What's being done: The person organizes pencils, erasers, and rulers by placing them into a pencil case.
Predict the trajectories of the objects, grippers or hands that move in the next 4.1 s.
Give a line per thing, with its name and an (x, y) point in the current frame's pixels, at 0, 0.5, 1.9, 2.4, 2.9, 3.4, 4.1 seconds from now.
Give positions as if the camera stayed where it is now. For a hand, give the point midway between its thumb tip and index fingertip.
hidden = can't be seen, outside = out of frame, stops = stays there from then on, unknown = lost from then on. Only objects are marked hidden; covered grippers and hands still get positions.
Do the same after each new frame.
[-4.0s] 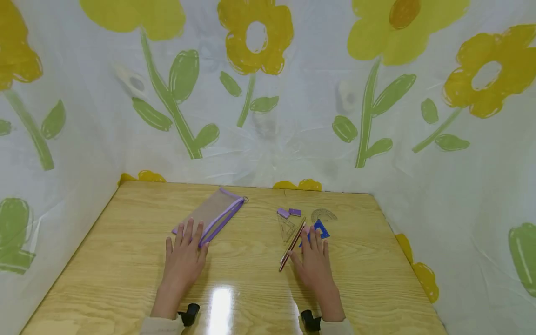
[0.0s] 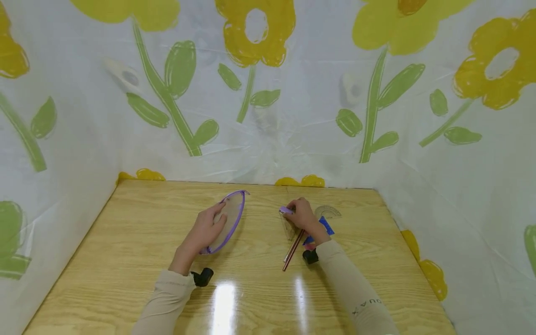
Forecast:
light purple eraser: (286, 210) (285, 210) (282, 210) (273, 212) (261, 208) (252, 203) (246, 201)
left hand: (223, 209) (215, 205) (211, 206) (213, 207) stops
right hand: (283, 213) (283, 212) (278, 213) (270, 214) (257, 210) (248, 205) (242, 204)

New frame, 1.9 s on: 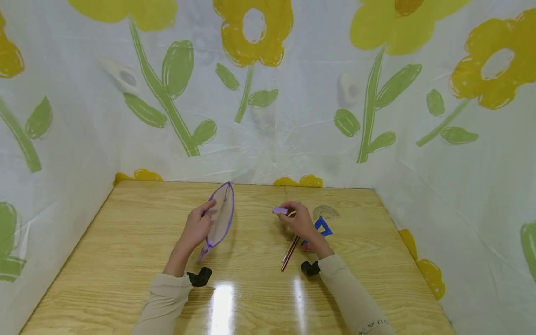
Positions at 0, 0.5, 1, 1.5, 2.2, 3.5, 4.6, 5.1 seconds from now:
light purple eraser: (280, 210) (272, 212) (259, 208) (250, 203) (244, 200) (239, 195) (229, 211) (228, 212)
right hand: (277, 213) (268, 214) (256, 211) (246, 206) (240, 204) (235, 198) (241, 196) (247, 207)

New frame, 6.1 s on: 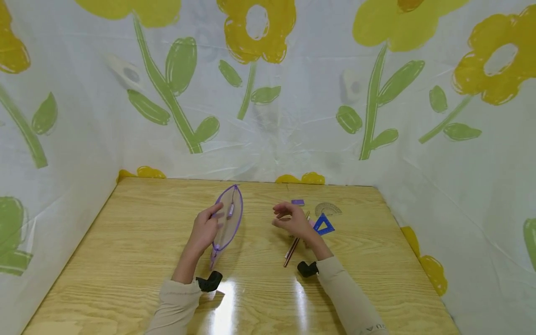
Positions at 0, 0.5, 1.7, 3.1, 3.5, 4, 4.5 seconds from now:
right hand: (271, 216) (278, 218) (288, 218) (285, 224) (285, 221) (285, 219) (284, 216)

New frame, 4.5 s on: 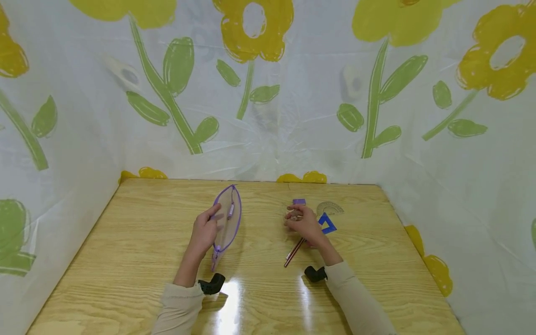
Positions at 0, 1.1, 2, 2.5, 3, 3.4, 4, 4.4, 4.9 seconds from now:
clear triangle ruler: (291, 216) (272, 215) (255, 204) (245, 200) (242, 205) (239, 211) (234, 222) stops
right hand: (285, 216) (264, 219) (247, 205) (240, 202) (242, 204) (244, 207) (245, 208) (244, 209) (245, 213)

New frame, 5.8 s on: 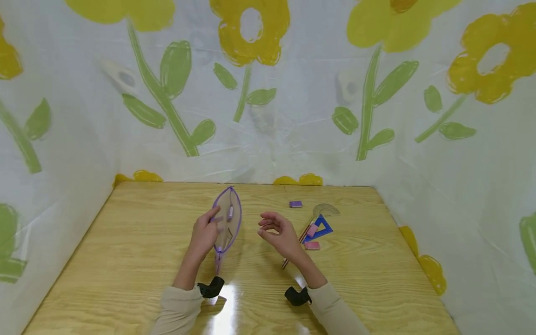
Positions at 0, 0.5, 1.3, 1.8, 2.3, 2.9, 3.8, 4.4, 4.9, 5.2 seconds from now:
right hand: (257, 225) (270, 224) (282, 222) (288, 221) (291, 218) (295, 213) (297, 204) stops

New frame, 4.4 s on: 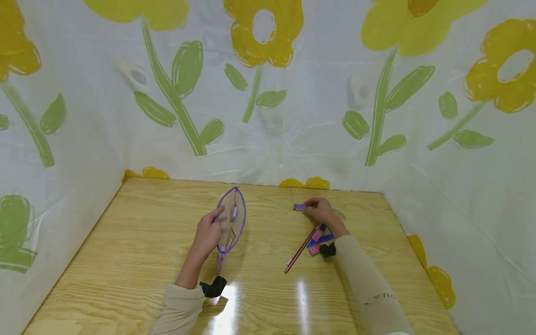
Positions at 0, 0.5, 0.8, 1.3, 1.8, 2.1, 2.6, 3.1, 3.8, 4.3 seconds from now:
darker purple eraser: (300, 207) (299, 206) (299, 206) (299, 203) (290, 201) (286, 201) (285, 202) (280, 204) (277, 202) (274, 203)
right hand: (303, 209) (303, 210) (301, 209) (301, 205) (293, 204) (289, 204) (287, 205) (283, 206) (280, 206) (277, 206)

